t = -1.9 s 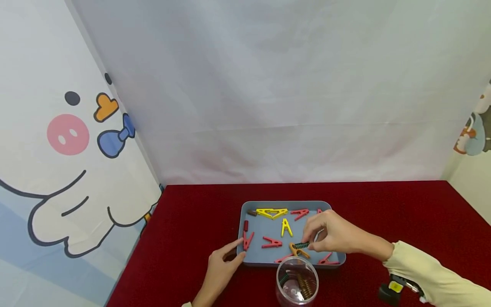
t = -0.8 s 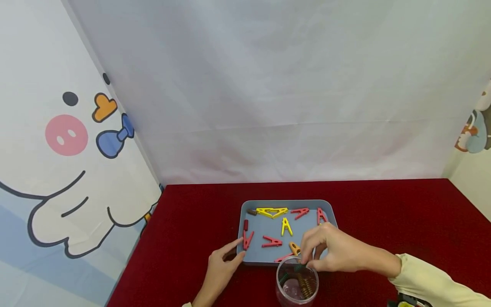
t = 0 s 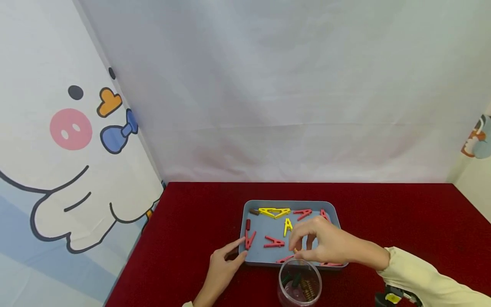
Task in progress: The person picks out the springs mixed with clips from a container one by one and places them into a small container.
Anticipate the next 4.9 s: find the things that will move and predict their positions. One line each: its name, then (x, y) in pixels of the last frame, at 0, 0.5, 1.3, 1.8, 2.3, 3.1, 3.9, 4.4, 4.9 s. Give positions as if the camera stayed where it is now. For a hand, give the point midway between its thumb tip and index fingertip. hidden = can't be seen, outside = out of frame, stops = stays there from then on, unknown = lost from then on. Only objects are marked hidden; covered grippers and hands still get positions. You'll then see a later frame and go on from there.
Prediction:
right hand: (287, 249) (274, 230) (266, 219) (259, 218) (253, 219) (244, 218) (246, 219) (249, 217) (252, 217)

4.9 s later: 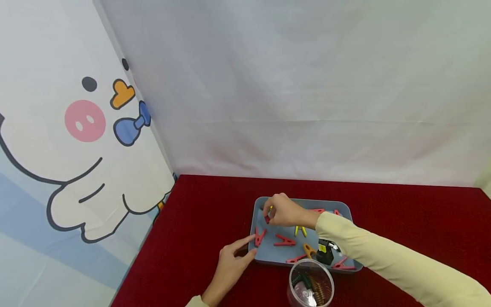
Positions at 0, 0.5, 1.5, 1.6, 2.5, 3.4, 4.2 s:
red coil spring: (267, 219) (273, 221) (282, 227) (284, 228) (292, 233) (302, 239) (307, 254)
right hand: (262, 216) (267, 217) (277, 224) (277, 225) (286, 230) (295, 235) (301, 249)

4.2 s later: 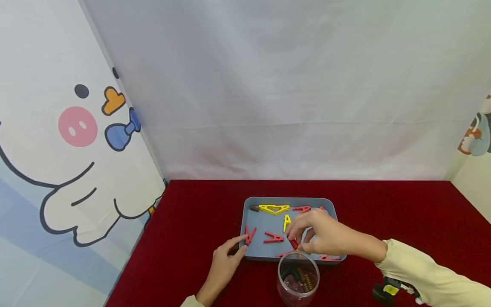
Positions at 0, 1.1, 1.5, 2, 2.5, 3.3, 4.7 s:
red coil spring: (294, 243) (298, 258) (298, 264) (300, 273) (302, 285) stops
right hand: (288, 240) (290, 254) (290, 261) (290, 267) (289, 268) (287, 243) (278, 222)

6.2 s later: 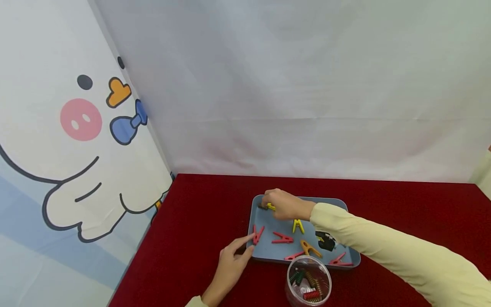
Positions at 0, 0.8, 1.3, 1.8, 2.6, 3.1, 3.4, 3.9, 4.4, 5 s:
brown coil spring: (262, 206) (262, 208) (261, 211) (264, 212) (271, 212) (276, 215) (280, 217) (283, 216) (289, 221) (296, 232)
right hand: (264, 205) (259, 206) (261, 211) (264, 210) (264, 211) (269, 213) (273, 215) (277, 214) (282, 220) (289, 229)

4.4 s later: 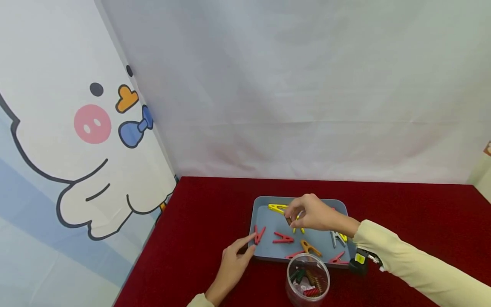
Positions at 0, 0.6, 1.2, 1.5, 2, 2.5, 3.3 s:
brown coil spring: (289, 221) (296, 231) (302, 241) (305, 248) (309, 261) (313, 270) (315, 284)
right hand: (283, 220) (289, 229) (295, 238) (298, 244) (302, 257) (305, 266) (304, 269)

